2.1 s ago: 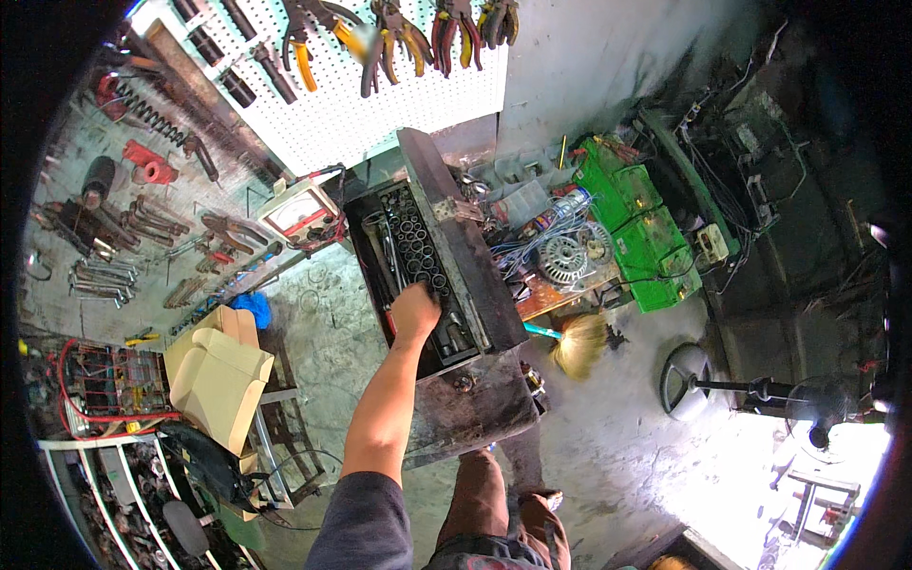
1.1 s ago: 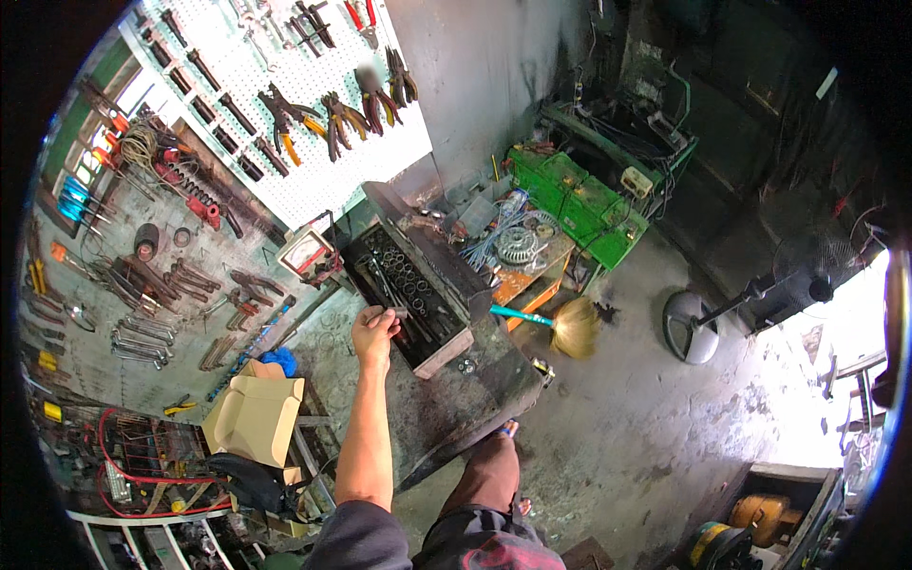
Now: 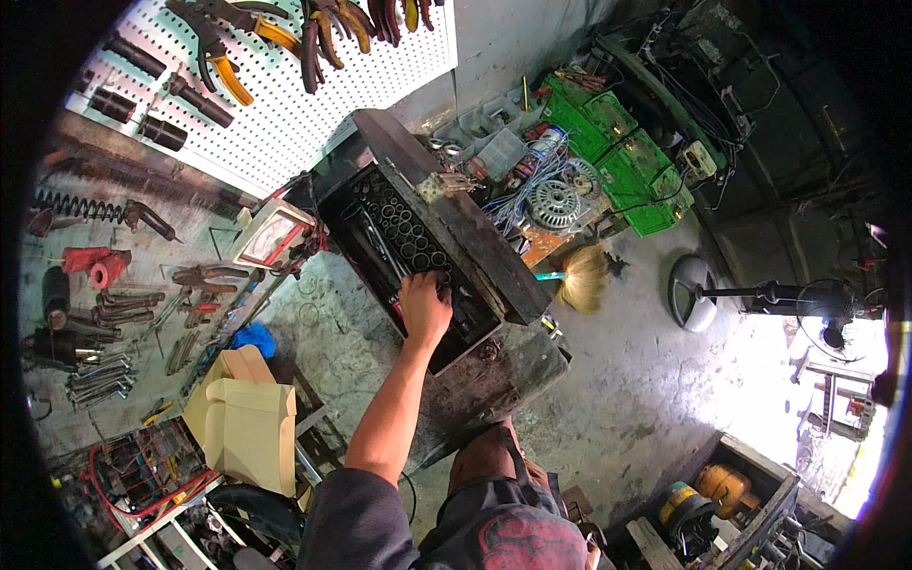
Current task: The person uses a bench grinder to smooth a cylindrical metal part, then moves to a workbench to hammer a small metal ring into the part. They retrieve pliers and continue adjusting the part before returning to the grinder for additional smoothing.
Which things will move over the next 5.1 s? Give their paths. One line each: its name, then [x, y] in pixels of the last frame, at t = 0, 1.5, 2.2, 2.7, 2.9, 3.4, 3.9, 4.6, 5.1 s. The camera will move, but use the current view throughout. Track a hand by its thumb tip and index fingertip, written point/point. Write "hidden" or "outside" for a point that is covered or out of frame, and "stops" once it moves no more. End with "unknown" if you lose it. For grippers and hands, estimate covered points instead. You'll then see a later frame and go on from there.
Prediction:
steel socket: hidden [467, 316] [583, 390] [695, 525] outside outside outside stops
claw hammer: hidden hidden [552, 542] hidden hidden hidden outside outside outside
left hand: [448, 290]/[436, 274] [448, 307]/[450, 299] [588, 382]/[593, 368] [688, 535]/[694, 524] outside outside outside stops
right hand: [580, 535]/[579, 536] [574, 525]/[569, 530] [540, 543]/[536, 548] [493, 535]/[480, 534] [509, 546]/[497, 542] [553, 546]/[548, 537] outside outside outside

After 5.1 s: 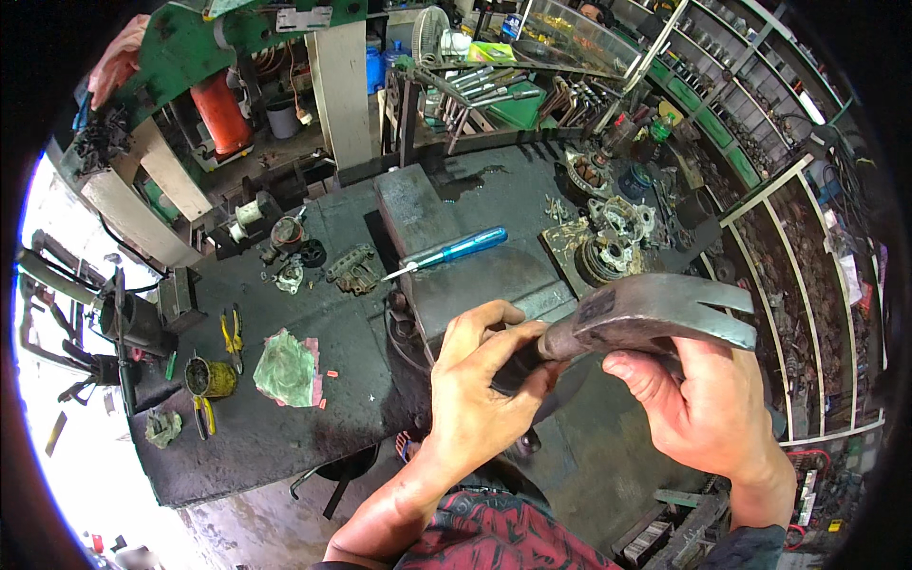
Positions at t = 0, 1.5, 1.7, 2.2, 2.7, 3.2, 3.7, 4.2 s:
steel socket: [530, 352] [543, 358] [552, 355] [544, 358] [515, 351] [509, 355] [528, 351] [493, 364]
claw hammer: [648, 319] [638, 350] [654, 339] [714, 371] [672, 384] [664, 340] [704, 306] [636, 350]
cylindrical metal part: [510, 370] [523, 376] [523, 373] [523, 353] [527, 353] [495, 366] [522, 356] [511, 360]
left hand: [547, 369]/[539, 330] [549, 376]/[547, 335] [548, 376]/[545, 332] [542, 392]/[518, 310] [529, 375]/[519, 331] [531, 371]/[528, 329] [545, 388]/[522, 310] [535, 408]/[488, 327]
right hand: [614, 364]/[620, 307] [638, 384]/[653, 332] [628, 380]/[641, 337] [705, 396]/[700, 373] [664, 398]/[654, 387] [628, 380]/[632, 340] [682, 337]/[678, 305] [633, 357]/[623, 362]

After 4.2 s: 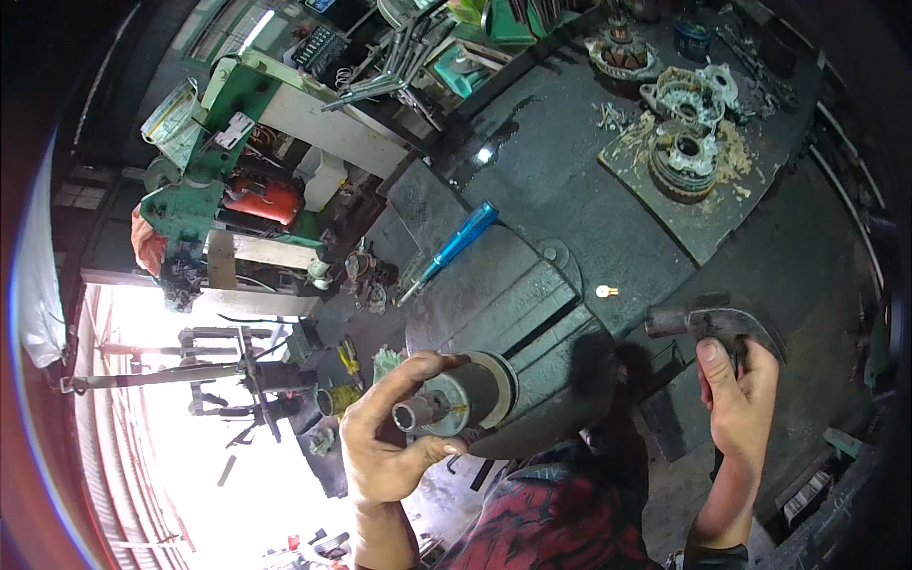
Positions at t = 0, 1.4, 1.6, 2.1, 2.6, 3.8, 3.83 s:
steel socket: [419, 412] [460, 398] [472, 397] [462, 395] [453, 393] [460, 399] [460, 398]
claw hammer: [715, 322] [447, 438] [367, 465] [472, 459] [429, 429] [420, 463] [427, 461]
cylindrical metal part: [465, 395] [416, 425] [421, 421] [418, 426] [413, 422] [417, 431] [417, 431]
left hand: [474, 455]/[431, 362] [486, 421]/[451, 374] [488, 420]/[456, 375] [487, 412]/[452, 373] [478, 414]/[453, 370] [481, 417]/[450, 380] [481, 417]/[451, 379]
right hand: [704, 340]/[700, 340] [436, 473]/[416, 426] [387, 489]/[358, 443] [453, 481]/[443, 439] [428, 477]/[410, 429] [416, 481]/[409, 441] [419, 476]/[415, 439]

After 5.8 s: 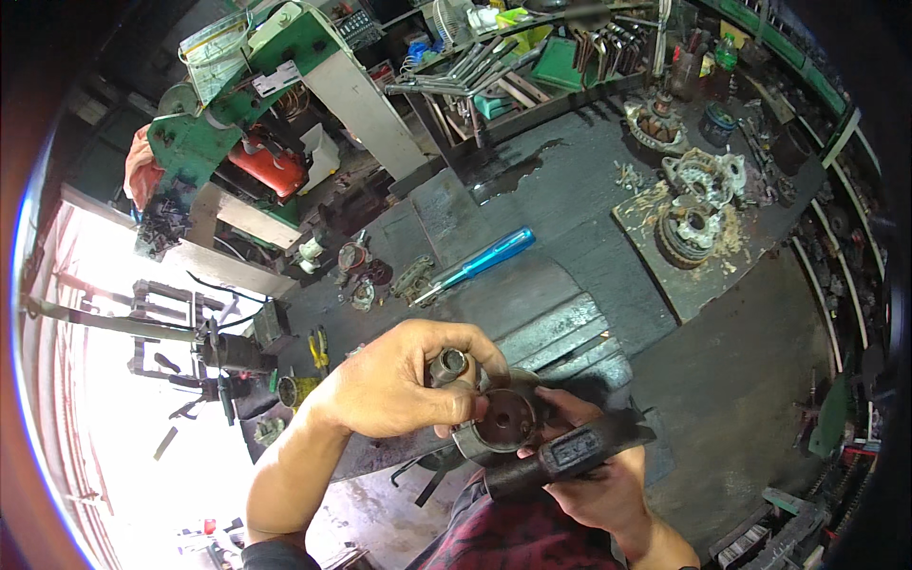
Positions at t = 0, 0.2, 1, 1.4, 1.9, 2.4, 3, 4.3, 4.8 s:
steel socket: [449, 366] [442, 357] hidden hidden hidden [469, 328] [404, 408] [512, 412] [520, 397]
claw hammer: [573, 453] [565, 449] [558, 447] [556, 452] [560, 446] [564, 441] [603, 452] [597, 446] [698, 461]
cylindrical metal part: [502, 419] [496, 417] [497, 408] [496, 411] [497, 410] [492, 413] [531, 416] [503, 404] [486, 408]
left hand: [481, 408]/[496, 383] [476, 410]/[488, 382] [459, 388]/[461, 373] [462, 397]/[466, 379] [457, 396]/[473, 373] [460, 363]/[483, 329] [428, 437]/[416, 380] [521, 434]/[511, 388] [543, 445]/[508, 357]
right hand: [527, 470]/[543, 397] [521, 464]/[539, 394] [520, 452]/[534, 401] [520, 455]/[535, 403] [523, 454]/[537, 405] [528, 453]/[542, 404] [552, 446]/[569, 408] [547, 462]/[582, 392] [658, 514]/[703, 421]

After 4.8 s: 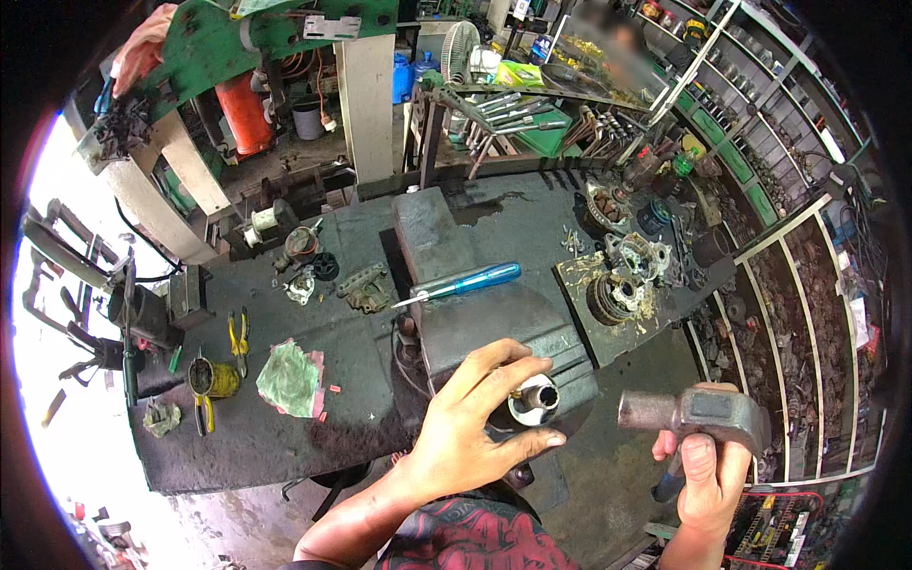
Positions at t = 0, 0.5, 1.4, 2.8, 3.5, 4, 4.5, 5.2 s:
claw hammer: [698, 415] [691, 395] [637, 394] [629, 393] [671, 390] [637, 397] [648, 400] [636, 398]
left hand: [552, 439]/[542, 361] [538, 433]/[514, 341] [542, 405]/[544, 369] [542, 409]/[547, 374] [548, 414]/[550, 379] stops
right hand: [694, 439]/[687, 400] [671, 426]/[665, 398] [582, 427]/[596, 393] [581, 428]/[596, 388] [624, 420]/[630, 390] [584, 436]/[598, 395] [589, 427]/[601, 392] [588, 429]/[595, 399]

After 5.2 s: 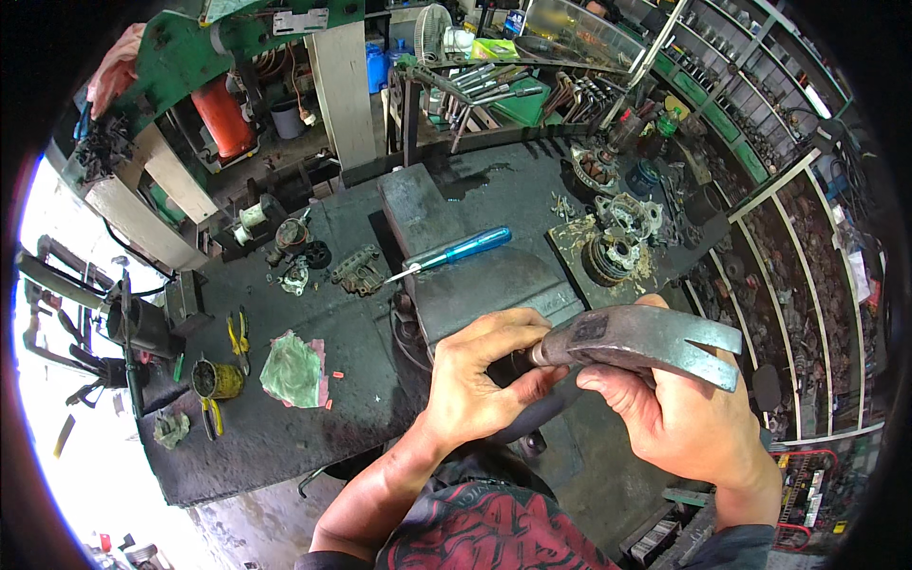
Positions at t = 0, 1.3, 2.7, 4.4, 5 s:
steel socket: [534, 356] [398, 386] hidden hidden hidden
claw hammer: [638, 339] [634, 406] [570, 333] hidden hidden
left hand: [552, 372]/[550, 337] [444, 400]/[425, 368] [537, 400]/[487, 333] outside outside
right hand: [592, 375]/[596, 343] [619, 407]/[624, 424] [568, 338]/[571, 329] [428, 543]/[399, 512] outside

